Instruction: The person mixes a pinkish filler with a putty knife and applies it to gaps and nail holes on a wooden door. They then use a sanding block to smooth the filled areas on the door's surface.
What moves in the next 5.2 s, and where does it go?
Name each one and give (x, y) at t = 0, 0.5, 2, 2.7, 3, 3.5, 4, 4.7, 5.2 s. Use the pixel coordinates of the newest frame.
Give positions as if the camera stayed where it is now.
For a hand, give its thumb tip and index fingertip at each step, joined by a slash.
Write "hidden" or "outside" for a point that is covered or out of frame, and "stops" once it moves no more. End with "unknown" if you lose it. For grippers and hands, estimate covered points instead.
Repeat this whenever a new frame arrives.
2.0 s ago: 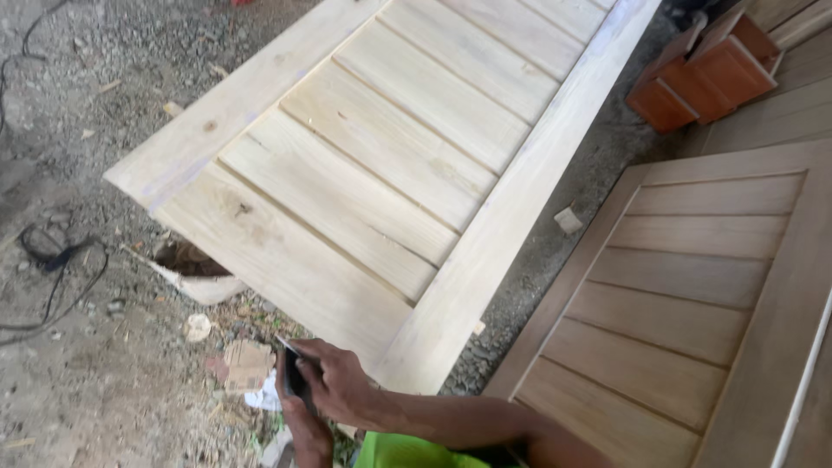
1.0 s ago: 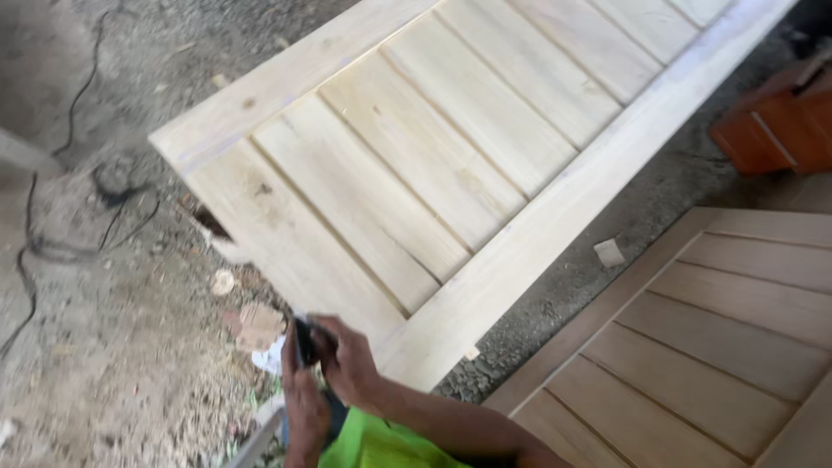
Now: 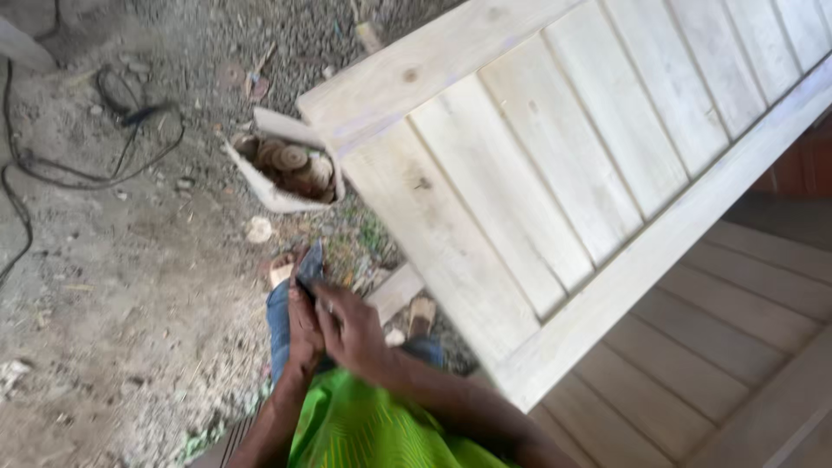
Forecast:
dark metal putty scraper: (308, 265) (92, 309) (158, 150) outside outside outside outside outside hidden
grey metal putty scraper: hidden (471, 274) (218, 156) outside outside outside outside hidden hidden
left hand: (292, 292)/(310, 254) (14, 329)/(97, 291) (195, 164)/(128, 134) outside outside outside outside unknown
right hand: (323, 303)/(319, 282) (474, 271)/(473, 266) (213, 168)/(217, 135) outside outside outside outside unknown

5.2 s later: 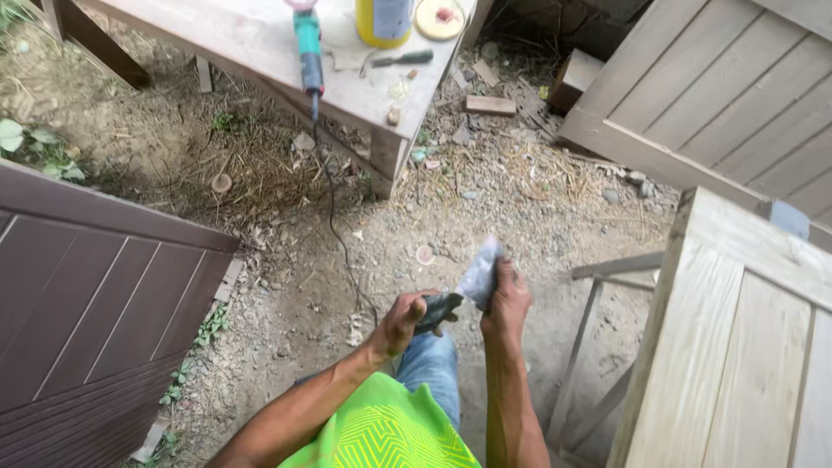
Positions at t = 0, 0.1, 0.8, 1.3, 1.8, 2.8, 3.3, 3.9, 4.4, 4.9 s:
dark metal putty scraper: (437, 309) (461, 256) (509, 106) (468, 25) (480, 11) outside outside outside outside outside
grey metal putty scraper: (481, 273) (477, 245) (556, 89) (497, 24) outside (575, 24) outside outside outside outside
left hand: (417, 303)/(448, 302) (453, 264)/(477, 265) (524, 138)/(508, 85) (480, 50)/outside (483, 38)/outside outside outside outside outside outside
right hand: (505, 258)/(493, 262) (493, 239)/(485, 248) (571, 94)/(561, 93) (505, 32)/(488, 25) (504, 29)/(486, 5) (574, 2)/(583, 10) outside outside outside outside

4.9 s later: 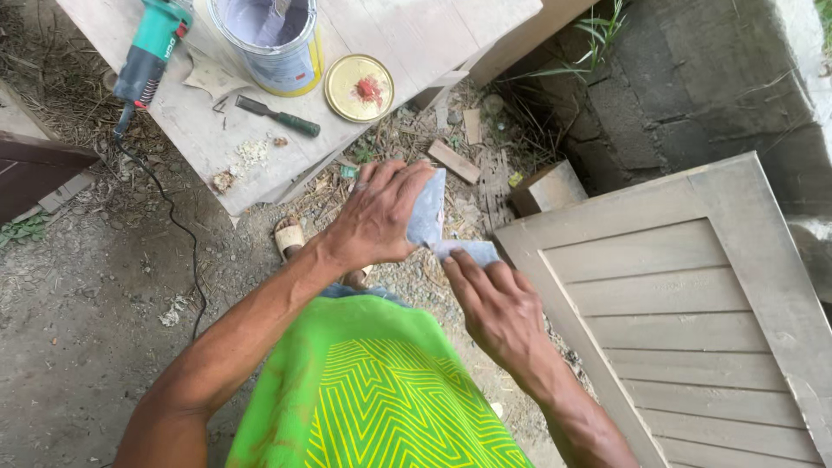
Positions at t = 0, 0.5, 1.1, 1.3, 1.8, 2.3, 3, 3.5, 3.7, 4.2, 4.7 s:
dark metal putty scraper: (426, 208) (376, 218) (384, 208) (370, 212) (357, 210) (358, 222) (343, 226) (338, 227) (305, 219) (220, 136) (240, 143)
grey metal putty scraper: (468, 254) (474, 245) (376, 228) (356, 232) (350, 231) (375, 237) (357, 231) (344, 226) (343, 206) (314, 201) (384, 100)
left hand: (416, 237)/(428, 171) (341, 197)/(393, 184) (353, 223)/(394, 205) (329, 217)/(388, 214) (326, 213)/(374, 206) (350, 218)/(354, 191) (348, 249)/(349, 204) (322, 235)/(337, 199) (284, 238)/(315, 198) (221, 167)/(250, 119) (255, 187)/(241, 105)
right hand: (472, 281)/(453, 253) (487, 240)/(490, 227) (381, 239)/(383, 212) (362, 254)/(362, 226) (363, 240)/(363, 213) (371, 226)/(374, 204) (361, 278)/(359, 248) (350, 227)/(348, 204) (359, 194)/(357, 186) (308, 188)/(326, 185) (396, 95)/(405, 92)

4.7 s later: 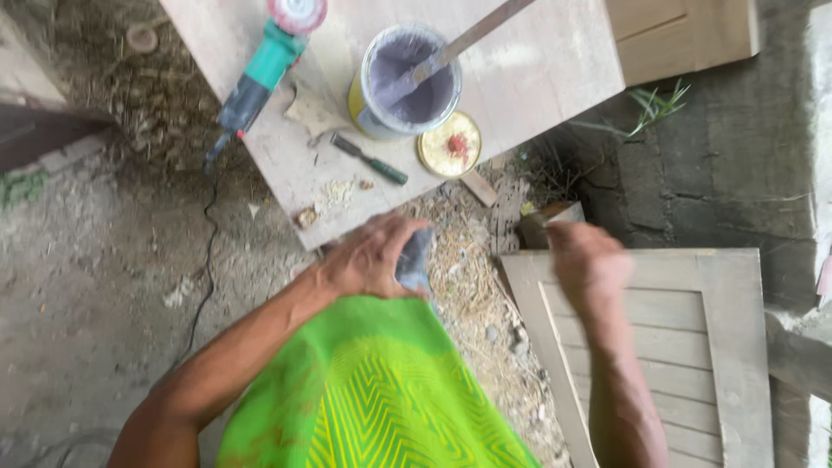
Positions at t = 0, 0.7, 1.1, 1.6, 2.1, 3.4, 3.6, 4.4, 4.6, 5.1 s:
dark metal putty scraper: (415, 260) (329, 204) (371, 183) (351, 201) (338, 147) (410, 123) (408, 124) (413, 118) stops
grey metal putty scraper: (536, 231) (545, 121) (475, 79) (480, 111) (528, 150) (598, 281) (602, 294) (612, 262) (615, 257) (667, 265)
long flat metal stirring stick: (462, 44) (462, 44) (479, 11) (490, 38) (535, 87) (576, 189) (588, 200) (612, 167) (619, 164) (665, 164)
left hand: (422, 303)/(422, 226) (335, 211)/(322, 195) (367, 191)/(364, 185) (329, 202)/(329, 193) (315, 134)/(323, 125) (376, 87)/(395, 89) (373, 88)/(388, 87) (373, 89)/(396, 91) (379, 92)/(401, 97) (379, 90)/(399, 103)
right hand: (551, 233)/(558, 230) (566, 78)/(548, 90) (459, 10)/(455, 14) (473, 31)/(469, 37) (552, 71)/(544, 71) (611, 223)/(608, 204) (616, 223)/(616, 206) (684, 177)/(669, 174) (683, 171)/(669, 169) (746, 173)/(726, 183)

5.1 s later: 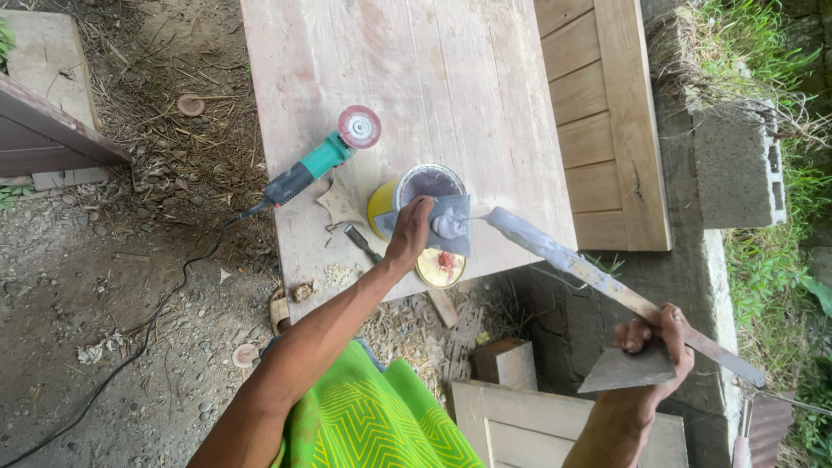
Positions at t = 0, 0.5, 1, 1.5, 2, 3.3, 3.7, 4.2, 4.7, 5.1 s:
dark metal putty scraper: (446, 225) (401, 251) (286, 304) (301, 315) (372, 360) (368, 376) (373, 376) (381, 371) (399, 355) (390, 377)
grey metal putty scraper: (627, 369) hidden hidden hidden (521, 338) (471, 276) (469, 277) (467, 280) (483, 318) (477, 285)
long flat metal stirring stick: (624, 295) (548, 235) (499, 178) stops
left hand: (427, 198)/(436, 210) (376, 232)/(383, 232) (247, 290)/(275, 282) (264, 304)/(279, 294) (341, 351)/(361, 340) (337, 375)/(354, 358) (342, 374)/(360, 355) (352, 366)/(366, 352) (370, 351)/(382, 338) (362, 374)/(377, 360)
right hand: (676, 309)/(665, 314) (597, 225)/(587, 223) (508, 211)/(503, 217) (524, 249)/(508, 247) (530, 326)/(526, 334) (483, 281)/(472, 274) (479, 282)/(468, 276) (480, 285)/(468, 280) (493, 310)/(485, 303) (483, 290)/(474, 284)

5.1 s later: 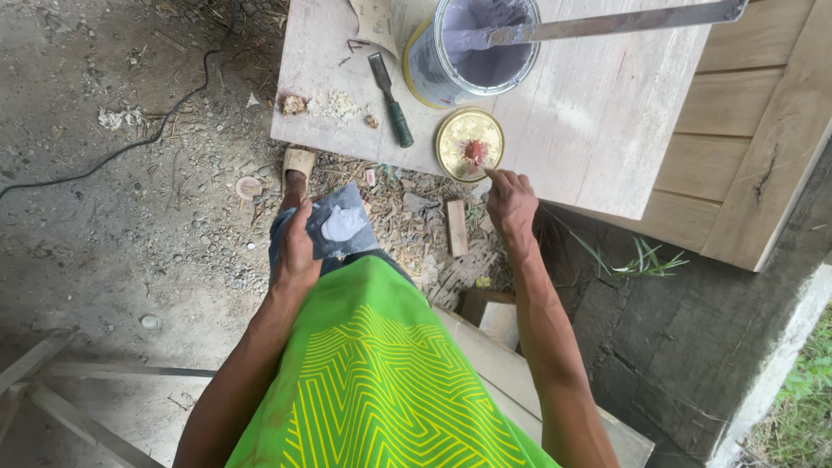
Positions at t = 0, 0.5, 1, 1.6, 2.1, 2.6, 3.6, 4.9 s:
dark metal putty scraper: (338, 222) (338, 228) (350, 227) (341, 223) (160, 236) outside outside outside
grey metal putty scraper: (491, 174) (480, 169) (481, 167) (465, 201) (262, 225) outside outside hidden
left hand: (306, 201)/(331, 197) (299, 206)/(328, 203) (307, 204)/(339, 202) (300, 204)/(331, 198) (101, 235)/(139, 220) outside outside outside
right hand: (497, 183)/(488, 170) (488, 181)/(478, 167) (488, 175)/(480, 164) (481, 198)/(477, 180) (272, 216)/(267, 193) outside unknown

